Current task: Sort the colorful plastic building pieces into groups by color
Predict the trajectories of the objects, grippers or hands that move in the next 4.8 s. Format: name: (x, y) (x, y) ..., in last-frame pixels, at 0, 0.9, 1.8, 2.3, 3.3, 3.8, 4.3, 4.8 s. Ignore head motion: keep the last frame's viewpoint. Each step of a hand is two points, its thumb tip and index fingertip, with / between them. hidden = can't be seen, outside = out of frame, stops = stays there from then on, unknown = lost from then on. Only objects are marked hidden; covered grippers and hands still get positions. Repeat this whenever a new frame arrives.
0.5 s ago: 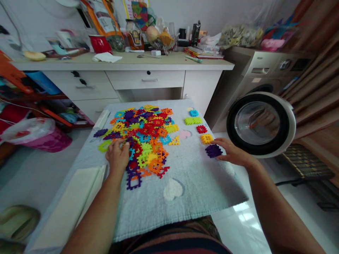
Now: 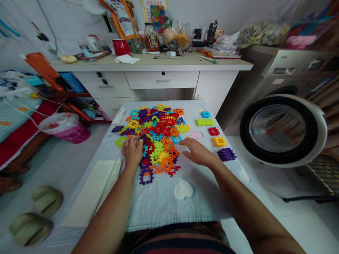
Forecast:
orange square plastic piece: hidden (169, 146) (188, 138) (185, 139) (206, 105) (204, 106) stops
left hand: (140, 140)/(139, 138) (141, 140)/(139, 138) (141, 139)/(133, 134) (137, 129)/(130, 127) (134, 127)/(130, 128) stops
right hand: (184, 153)/(178, 147) (171, 151)/(169, 143) (191, 143)/(187, 134) (191, 145)/(187, 138) (207, 111)/(204, 103) (203, 111)/(202, 104) (205, 111)/(200, 108) (187, 112)/(183, 109)

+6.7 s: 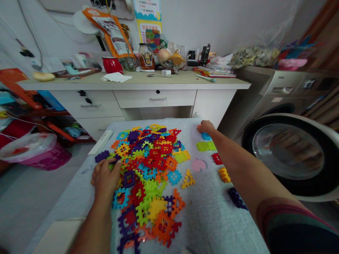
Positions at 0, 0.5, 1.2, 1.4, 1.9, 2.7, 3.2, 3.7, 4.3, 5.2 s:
red square plastic piece: hidden hidden (171, 144) (172, 143) (176, 143) (175, 142) (219, 151) (219, 157) stops
right hand: (199, 129)/(202, 125) (199, 129)/(202, 124) (175, 148)/(170, 142) (175, 147)/(172, 144) (180, 141)/(178, 138) (177, 148)/(176, 141) (222, 156)/(214, 145) (223, 163)/(215, 152) (218, 164)/(212, 154) (173, 160)/(164, 151)

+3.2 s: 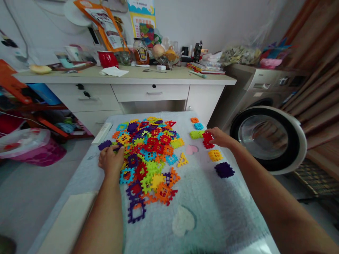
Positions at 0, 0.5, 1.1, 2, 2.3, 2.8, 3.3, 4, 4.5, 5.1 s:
red square plastic piece: hidden hidden (165, 140) (166, 141) (167, 142) (192, 135) (210, 142) stops
right hand: (211, 142)/(205, 133) (212, 148)/(206, 139) (208, 148)/(203, 141) (170, 146)/(162, 139) (171, 147)/(165, 140) (194, 139)/(187, 133) (215, 145)/(205, 139) (211, 142)/(202, 133) (167, 157)/(166, 147) (162, 159)/(159, 154)

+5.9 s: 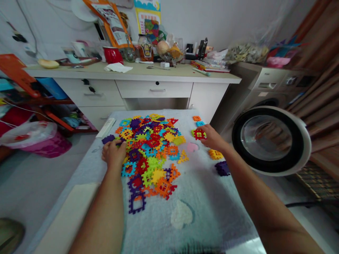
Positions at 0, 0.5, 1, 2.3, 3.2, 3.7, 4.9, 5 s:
red square plastic piece: (199, 134) (212, 140) stops
orange square plastic piece: (172, 150) (172, 150) (172, 150) (178, 151) (190, 139) (201, 115) (197, 117) (197, 117)
left hand: (125, 142)/(121, 141) (125, 142)/(121, 142) (125, 142)/(121, 141) (123, 144)/(121, 142) (130, 154)/(126, 152) stops
right hand: (203, 140)/(196, 132) (215, 144)/(209, 137) (208, 141)/(202, 134) (178, 151)/(176, 147) (189, 146)/(185, 133) (202, 120)/(200, 113) (200, 117)/(196, 111) (198, 117)/(195, 111)

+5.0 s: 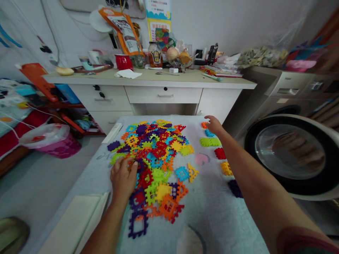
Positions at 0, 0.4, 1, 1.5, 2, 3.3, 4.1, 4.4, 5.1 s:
purple square plastic piece: (235, 188) (235, 188) (235, 188) (246, 203) (247, 188) (238, 184) (242, 187) stops
light blue square plastic piece: (182, 174) (182, 174) (182, 174) (182, 174) (182, 174) (182, 174) (182, 174) (180, 174) (199, 168)
right hand: (208, 124)/(204, 118) (189, 152)/(184, 146) (238, 169)/(236, 167) (248, 202)/(243, 195) (257, 190)/(257, 189) (234, 191)/(241, 176) (218, 193)/(217, 176) (186, 183)/(176, 168) (199, 166)/(201, 158)

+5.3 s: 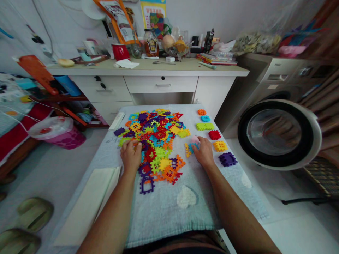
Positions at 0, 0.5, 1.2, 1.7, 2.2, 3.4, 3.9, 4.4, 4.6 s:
light blue square plastic piece: (193, 147) (192, 148) (210, 114) (204, 117) hidden (204, 117) stops
red square plastic piece: hidden hidden hidden hidden (161, 130) (160, 136) (170, 136) (183, 142) (183, 143)
right hand: (193, 145)/(197, 138) (189, 150)/(194, 140) (211, 119)/(207, 111) (207, 120)/(202, 115) unknown

